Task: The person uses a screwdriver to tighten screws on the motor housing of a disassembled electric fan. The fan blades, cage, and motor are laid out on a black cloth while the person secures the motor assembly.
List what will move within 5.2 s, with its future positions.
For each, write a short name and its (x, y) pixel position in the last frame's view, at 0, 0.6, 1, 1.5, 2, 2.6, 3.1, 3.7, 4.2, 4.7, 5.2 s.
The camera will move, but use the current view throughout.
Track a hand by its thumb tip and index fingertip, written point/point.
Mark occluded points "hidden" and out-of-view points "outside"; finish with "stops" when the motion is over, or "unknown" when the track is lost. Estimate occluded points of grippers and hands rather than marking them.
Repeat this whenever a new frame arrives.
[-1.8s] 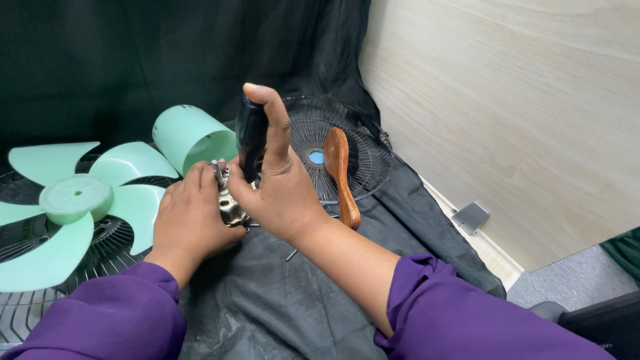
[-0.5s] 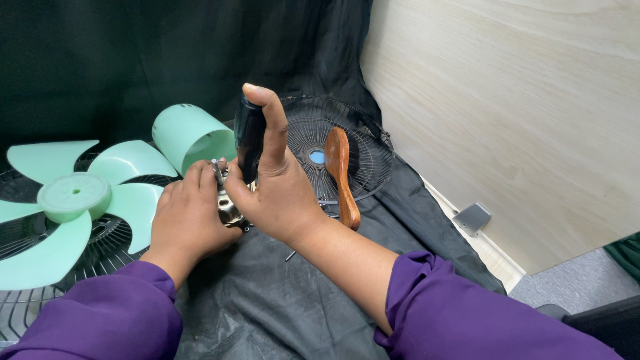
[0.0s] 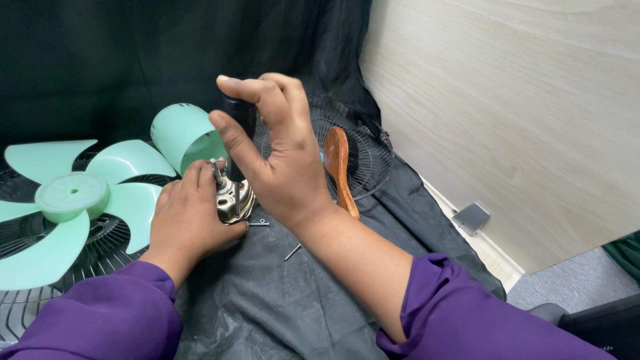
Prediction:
black-handled screwdriver: (238, 150) (210, 152) (227, 136) (237, 152) (233, 165) (215, 147) (235, 161) (246, 154) (238, 157) (210, 152) (223, 149)
left hand: (242, 227)/(210, 162) (252, 222)/(230, 185) (243, 227)/(217, 167) (240, 229)/(211, 166) (241, 230)/(211, 165) (243, 230)/(215, 172) (242, 225)/(214, 166) (242, 227)/(215, 165) (243, 228)/(214, 168) (250, 204)/(225, 177) (241, 227)/(210, 166)
right hand: (219, 124)/(231, 90) (162, 139)/(176, 122) (190, 114)/(191, 101) (209, 104)/(208, 94) (207, 111)/(205, 96) (166, 144)/(186, 115) (232, 109)/(222, 96) (251, 102)/(246, 87) (206, 119)/(218, 106) (187, 141)/(180, 116) (219, 110)/(208, 93)

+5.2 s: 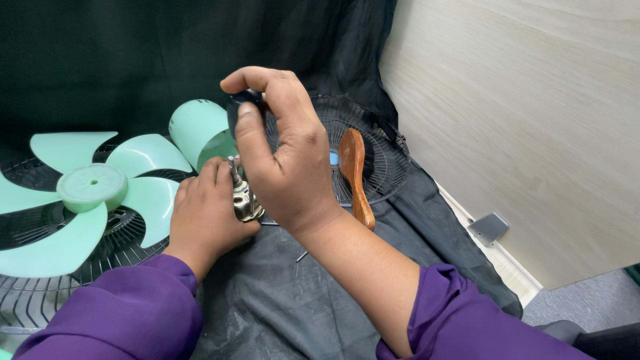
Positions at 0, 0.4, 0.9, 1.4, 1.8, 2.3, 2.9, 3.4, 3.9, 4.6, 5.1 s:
black-handled screwdriver: (244, 146) (257, 155) (256, 157) (251, 155) (254, 160) (256, 158) (254, 158) (253, 159) (251, 158) (247, 159) (252, 154)
right hand: (243, 107)/(232, 90) (241, 93)/(251, 90) (249, 96)/(245, 90) (234, 112)/(232, 99) (237, 107)/(240, 91) (242, 101)/(246, 92) (242, 111)/(242, 97) (244, 112)/(246, 93) (236, 99)/(242, 82) (239, 107)/(239, 90) (246, 99)/(251, 77)

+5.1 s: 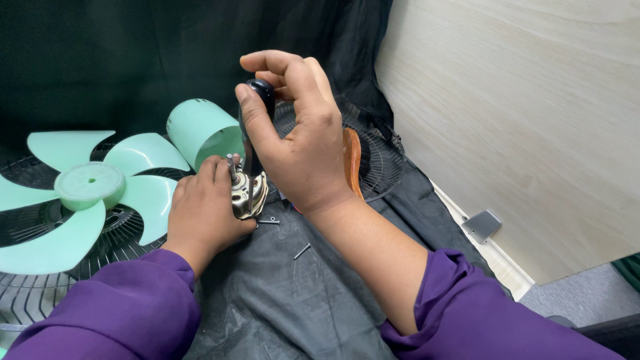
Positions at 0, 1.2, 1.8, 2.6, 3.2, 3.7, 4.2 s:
black-handled screwdriver: (251, 148) (254, 147) (257, 154) (253, 153) (248, 156) (266, 148) (266, 155)
right hand: (245, 94)/(250, 72) (259, 96)/(234, 84) (241, 98)/(235, 90) (234, 100)/(238, 73) (220, 102)/(231, 85) (241, 146)/(263, 88) (247, 162)/(274, 109)

